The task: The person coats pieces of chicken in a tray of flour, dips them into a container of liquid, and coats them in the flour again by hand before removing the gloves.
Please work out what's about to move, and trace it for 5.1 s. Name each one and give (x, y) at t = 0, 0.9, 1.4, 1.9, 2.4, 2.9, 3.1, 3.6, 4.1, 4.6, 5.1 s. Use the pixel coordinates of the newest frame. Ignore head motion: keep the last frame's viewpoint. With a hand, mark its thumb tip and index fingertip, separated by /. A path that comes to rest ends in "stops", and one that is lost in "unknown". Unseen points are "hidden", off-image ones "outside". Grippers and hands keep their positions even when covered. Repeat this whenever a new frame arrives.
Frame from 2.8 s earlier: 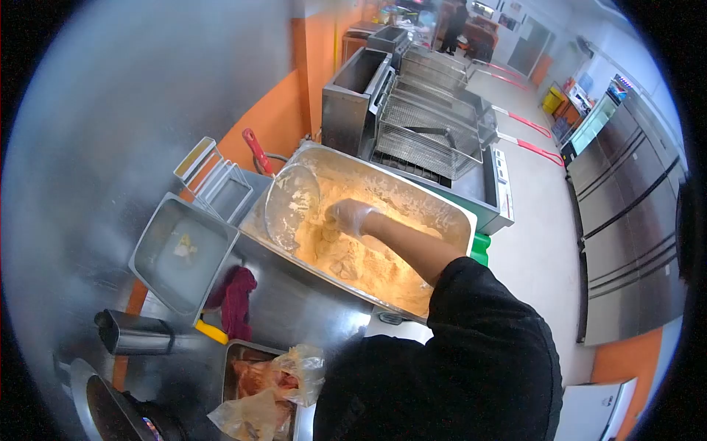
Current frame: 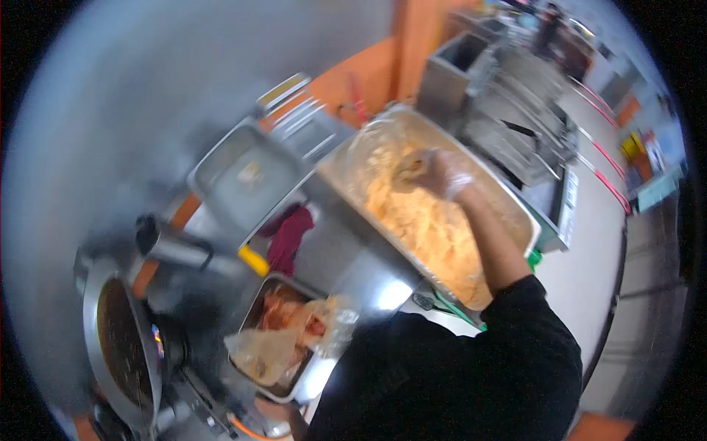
small floured chicken piece: (407, 172) (255, 178) (274, 194) (270, 193) (272, 191) (273, 189) (274, 190) (274, 193) (265, 178) stops
right hand: (413, 181)/(413, 166) (254, 174)/(256, 166) (271, 183)/(270, 181) (279, 187)/(282, 182) (281, 186)/(286, 180) (281, 186)/(286, 178) (281, 188)/(285, 180) (276, 185)/(277, 174) (260, 174)/(265, 161) (266, 174)/(269, 164) (265, 168)/(269, 161)

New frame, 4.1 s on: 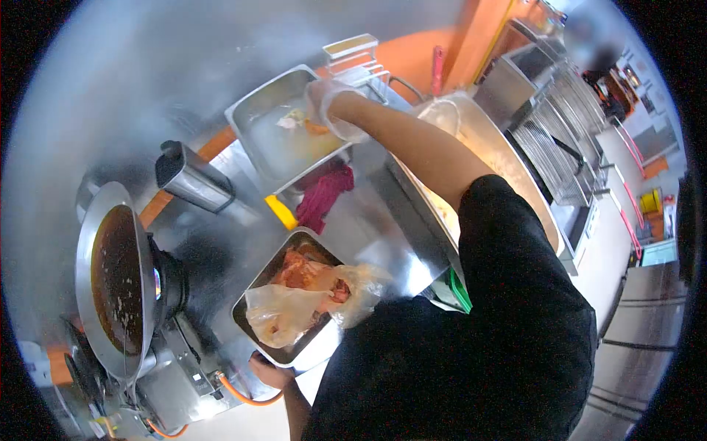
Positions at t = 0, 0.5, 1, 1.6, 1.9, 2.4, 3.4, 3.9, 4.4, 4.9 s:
small floured chicken piece: (316, 127) (320, 126) (324, 125) (324, 118) (441, 121) (462, 166) stops
right hand: (318, 120)/(324, 108) (330, 120)/(333, 110) (327, 114)/(332, 108) (332, 106)/(337, 98) (455, 104)/(457, 93) (496, 178)/(497, 177) (490, 188)/(488, 176) (475, 207)/(479, 195) (462, 214)/(465, 207) (471, 204)/(482, 203)

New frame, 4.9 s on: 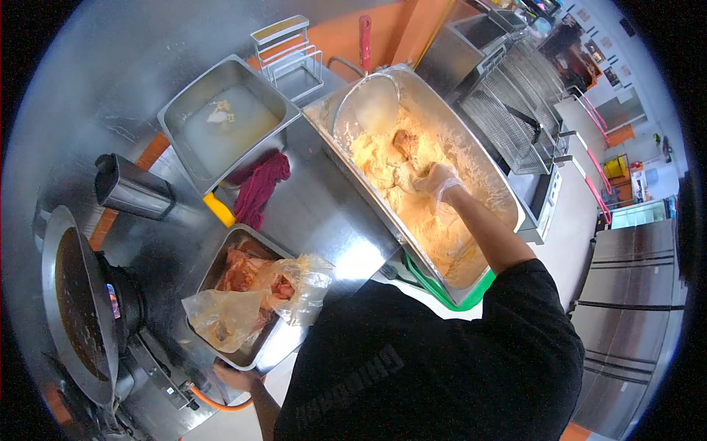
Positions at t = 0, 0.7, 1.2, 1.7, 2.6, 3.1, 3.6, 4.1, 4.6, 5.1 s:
floured chicken piece: hidden (406, 168) (397, 142) (280, 85) (242, 148) (239, 144) (224, 111) (211, 69) (228, 86) (243, 85)
left hand: (235, 352)/(222, 359) (234, 352)/(222, 360) (230, 353)/(222, 359) (223, 358)/(219, 360) (224, 361)/(220, 360) (224, 359)/(221, 360) (228, 353)/(223, 361) (230, 354)/(223, 362) (229, 361)/(223, 362) (223, 363)/(218, 365)
right hand: (417, 181)/(430, 179) (415, 169)/(415, 149) (425, 135)/(417, 122) (291, 60)/(300, 51) (261, 134)/(263, 124) (247, 132)/(252, 119) (233, 93)/(244, 85) (231, 55)/(237, 46) (249, 74)/(253, 73) (261, 72)/(262, 63)

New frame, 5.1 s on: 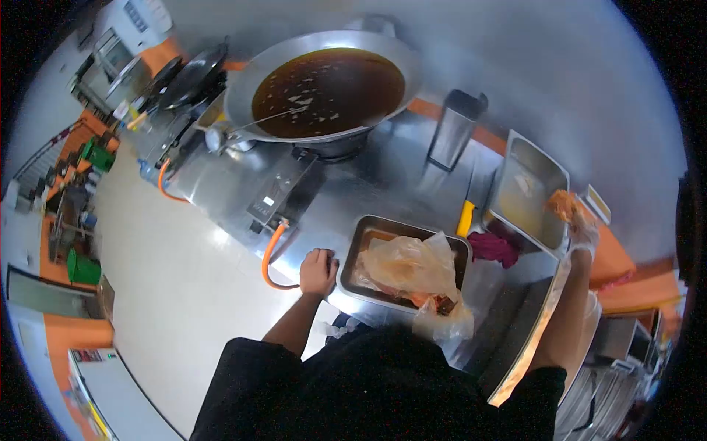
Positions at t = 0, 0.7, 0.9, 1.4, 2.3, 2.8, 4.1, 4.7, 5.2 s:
floured chicken piece: (562, 205) (585, 233) (582, 317) (543, 364) stops
left hand: (335, 261)/(330, 255) (354, 271)/(339, 259) (349, 270)/(337, 259) (344, 267)/(333, 258) (350, 271)/(337, 259) (349, 270)/(337, 260) (327, 254)/(323, 255) unknown
right hand: (573, 215)/(578, 210) (603, 261)/(600, 263) (601, 331)/(598, 337) (533, 350)/(537, 353) (546, 353)/(550, 342) (535, 352)/(536, 354) (548, 319)/(553, 315) unknown

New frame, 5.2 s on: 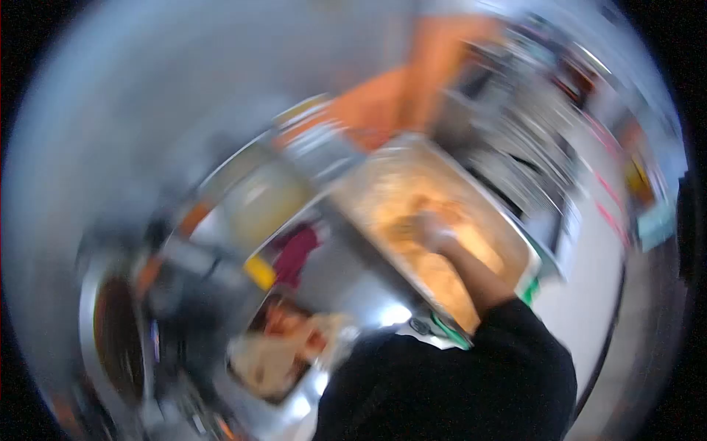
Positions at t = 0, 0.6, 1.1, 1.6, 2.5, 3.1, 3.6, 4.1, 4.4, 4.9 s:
floured chicken piece: (402, 230) hidden hidden hidden (286, 189) (266, 223) (272, 219) (277, 216) (268, 220) (248, 206)
left hand: outside/(265, 438) (312, 411)/(308, 398) outside/(241, 432) (251, 430)/(261, 431) (253, 409)/(259, 413) stops
right hand: (402, 226)/(402, 225) (317, 271)/(316, 267) (302, 296)/(300, 290) (340, 236)/(338, 228) (325, 158)/(327, 147) (277, 208)/(283, 199) (278, 210)/(288, 201) (279, 207)/(282, 199) (276, 218)/(283, 209) (253, 188)/(260, 177)

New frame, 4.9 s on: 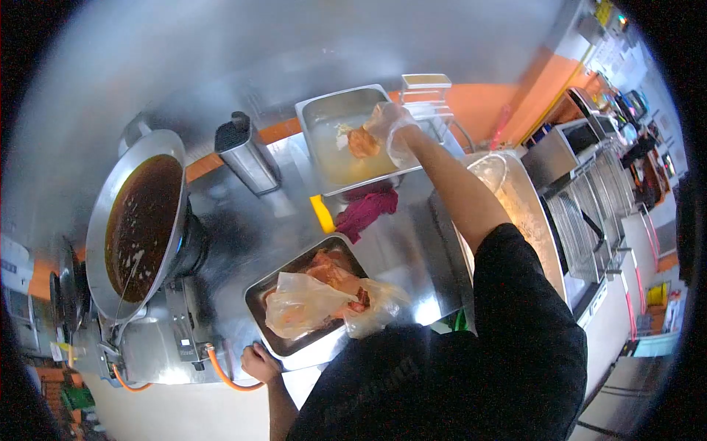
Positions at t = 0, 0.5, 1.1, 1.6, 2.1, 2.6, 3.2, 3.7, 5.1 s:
floured chicken piece: (363, 142) (367, 131) (388, 151) (398, 147) (425, 133) (507, 217) (502, 229) stops
floured chicken piece: hidden hidden hidden hidden hidden hidden (493, 258) (475, 235) (502, 204)
right hand: (369, 128)/(378, 121) (376, 120)/(387, 119) (402, 147)/(411, 147) (414, 133)/(414, 136) (446, 137)/(446, 142) (526, 227)/(529, 228) (496, 265)/(504, 258) (498, 237)/(499, 223) (510, 198)/(511, 184)

